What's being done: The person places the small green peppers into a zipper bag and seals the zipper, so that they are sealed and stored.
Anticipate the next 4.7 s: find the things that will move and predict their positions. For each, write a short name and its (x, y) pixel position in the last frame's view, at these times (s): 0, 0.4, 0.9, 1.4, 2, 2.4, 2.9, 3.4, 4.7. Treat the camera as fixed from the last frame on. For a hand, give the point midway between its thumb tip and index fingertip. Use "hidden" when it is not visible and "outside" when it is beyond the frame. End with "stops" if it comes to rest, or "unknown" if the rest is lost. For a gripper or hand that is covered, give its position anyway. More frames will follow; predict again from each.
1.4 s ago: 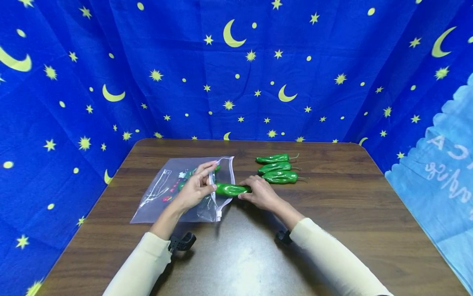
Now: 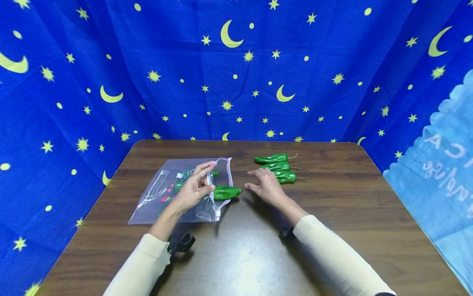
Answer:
small green pepper: (282, 177) (282, 177) (278, 177) (278, 177) (281, 181) (282, 181) (270, 191) (262, 193) (235, 192)
right hand: (245, 180) (264, 176) (280, 172) (286, 174) (290, 180) (291, 183) (279, 190) (271, 192) (244, 190)

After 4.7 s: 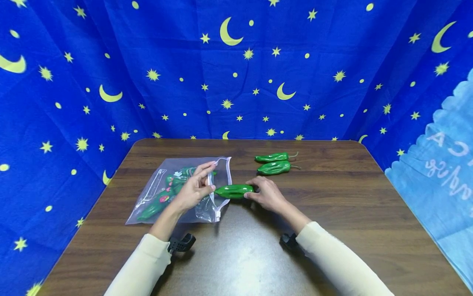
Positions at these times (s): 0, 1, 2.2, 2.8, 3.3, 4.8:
small green pepper: (235, 192) (218, 196) stops
small green pepper: (275, 168) (275, 168) (272, 169) (274, 168) (273, 168) (261, 193)
right hand: (244, 189) (223, 193) (273, 166) (279, 164) (280, 169) (271, 193)

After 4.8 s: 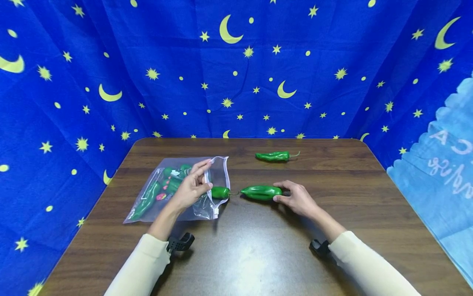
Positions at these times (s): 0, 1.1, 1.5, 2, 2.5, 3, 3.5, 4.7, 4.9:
small green pepper: (262, 192) (239, 193) (230, 192) (222, 193) stops
right hand: (272, 192) (248, 192) (238, 190) (226, 191) (223, 187) (256, 167) (276, 157) stops

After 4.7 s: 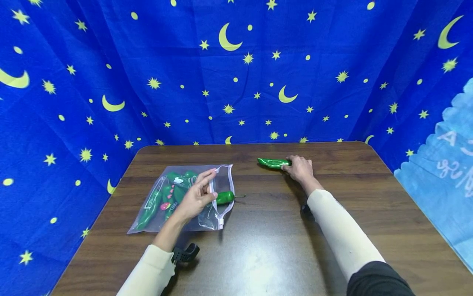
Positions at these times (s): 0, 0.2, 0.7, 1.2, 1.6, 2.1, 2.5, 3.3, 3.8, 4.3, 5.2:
small green pepper: (275, 164) (274, 163) (274, 167) (270, 182) (265, 196) (257, 200) (251, 198) (232, 201) (225, 199) (222, 194) (222, 198)
right hand: (282, 163) (280, 164) (282, 168) (279, 183) (275, 195) (267, 198) (260, 196) (242, 198) (231, 196) (224, 192) (238, 193)

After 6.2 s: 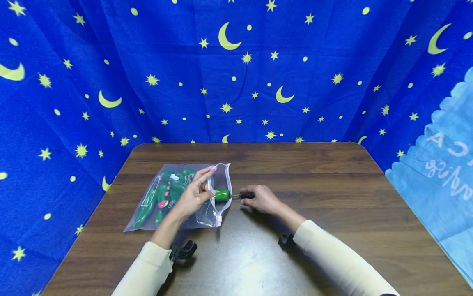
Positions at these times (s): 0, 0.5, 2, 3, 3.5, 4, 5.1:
left hand: (212, 181) (213, 181) (217, 183) (199, 214) (204, 247) (208, 253) (218, 238)
right hand: (239, 196) (227, 195) (236, 194) (229, 216) (222, 214) (227, 215) (217, 234)

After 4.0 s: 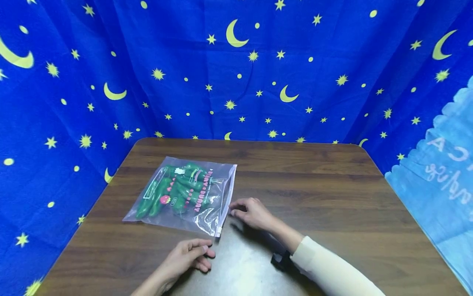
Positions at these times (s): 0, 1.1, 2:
left hand: (208, 246) (219, 232) (218, 232)
right hand: (228, 211) (218, 228) (223, 200)

